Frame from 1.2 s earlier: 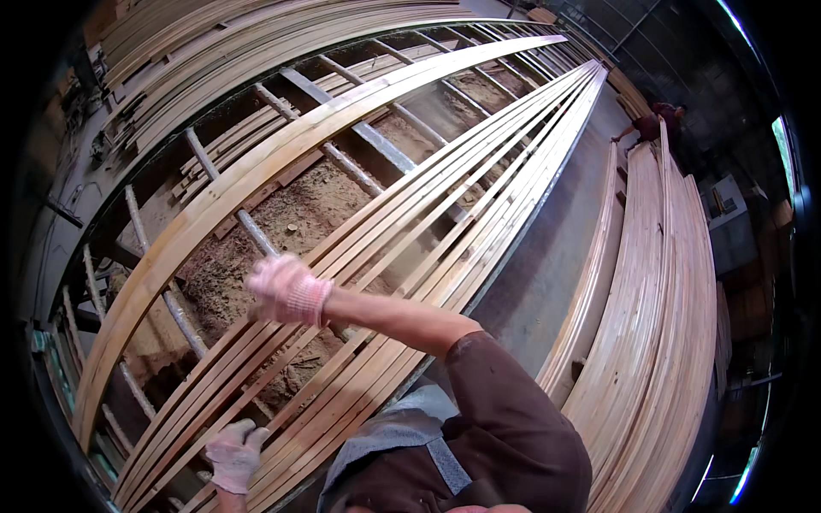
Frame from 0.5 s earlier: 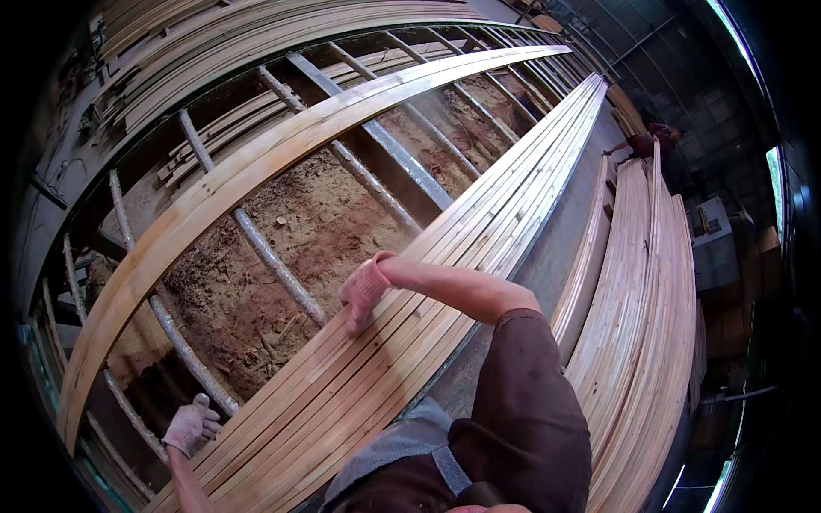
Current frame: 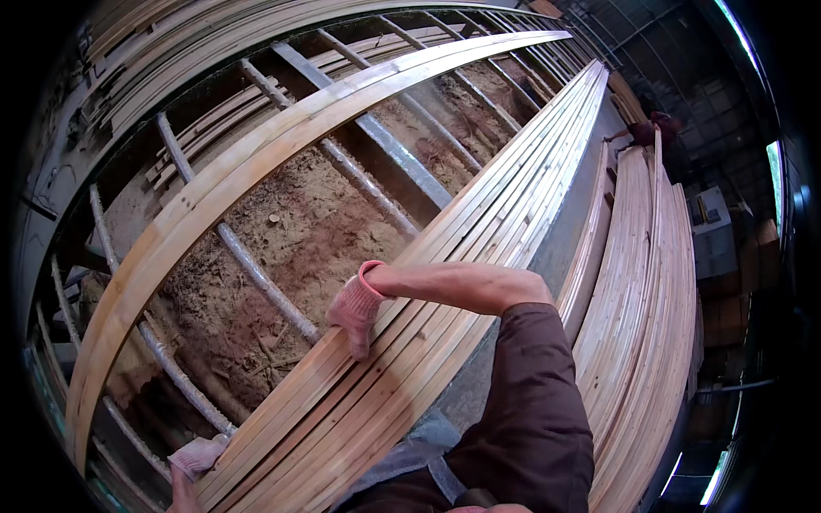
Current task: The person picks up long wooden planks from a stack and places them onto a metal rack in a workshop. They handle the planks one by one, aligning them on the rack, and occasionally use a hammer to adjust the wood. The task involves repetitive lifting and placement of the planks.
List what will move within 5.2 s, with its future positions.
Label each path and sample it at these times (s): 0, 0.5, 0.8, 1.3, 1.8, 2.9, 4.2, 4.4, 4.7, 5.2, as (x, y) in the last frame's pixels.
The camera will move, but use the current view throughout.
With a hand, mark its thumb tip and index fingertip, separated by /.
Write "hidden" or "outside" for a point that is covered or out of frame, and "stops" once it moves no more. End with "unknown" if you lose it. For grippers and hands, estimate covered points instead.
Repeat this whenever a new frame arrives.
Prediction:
small bundle of wooden planks: (378, 289) (389, 194) (388, 217) (263, 387) (273, 421) hidden hidden hidden hidden hidden
long wooden plank: (658, 231) (658, 231) (658, 231) (658, 231) (658, 231) (658, 231) (658, 231) (658, 231) (658, 231) (586, 505)
left hand: (218, 467)/(217, 472) (154, 420)/(148, 423) (210, 425)/(169, 410) (242, 428)/(219, 436) (263, 424)/(241, 432) outside outside/(456, 510) outside outside outside
right hand: (365, 358)/(354, 328) (318, 307)/(300, 258) (312, 291)/(300, 268) (338, 311)/(346, 298) (320, 330)/(325, 312) (278, 492)/(256, 483) outside outside outside outside

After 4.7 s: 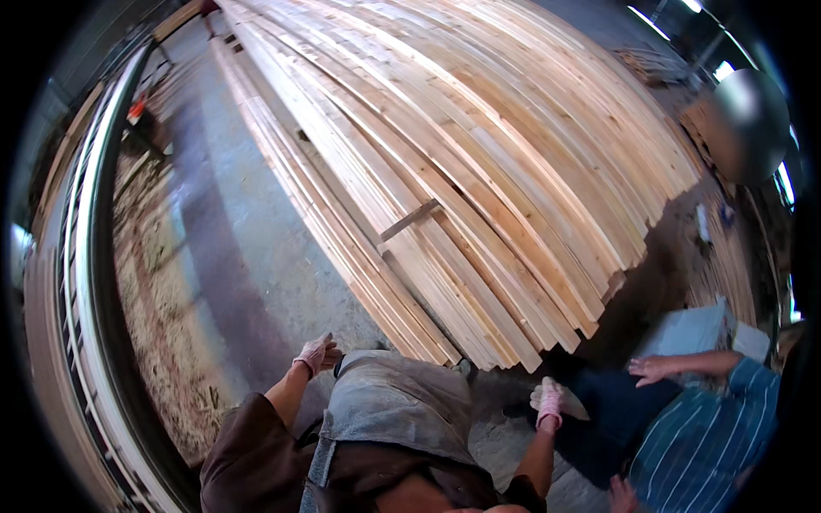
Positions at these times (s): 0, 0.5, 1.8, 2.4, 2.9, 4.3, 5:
long wooden plank: (385, 132) (407, 124) (445, 183) (417, 184) (377, 192) (158, 334) (167, 463)
left hand: (328, 334)/(337, 347) (369, 379)/(370, 389) (376, 416)/(382, 424) (367, 411)/(376, 414) (491, 361)/(481, 345) outside outside
right hand: (545, 376)/(541, 381) (575, 322)/(573, 333) (581, 333)/(571, 343) (574, 331)/(561, 346) (565, 379)/(549, 386) (176, 289)/(177, 314) (115, 416)/(114, 398)

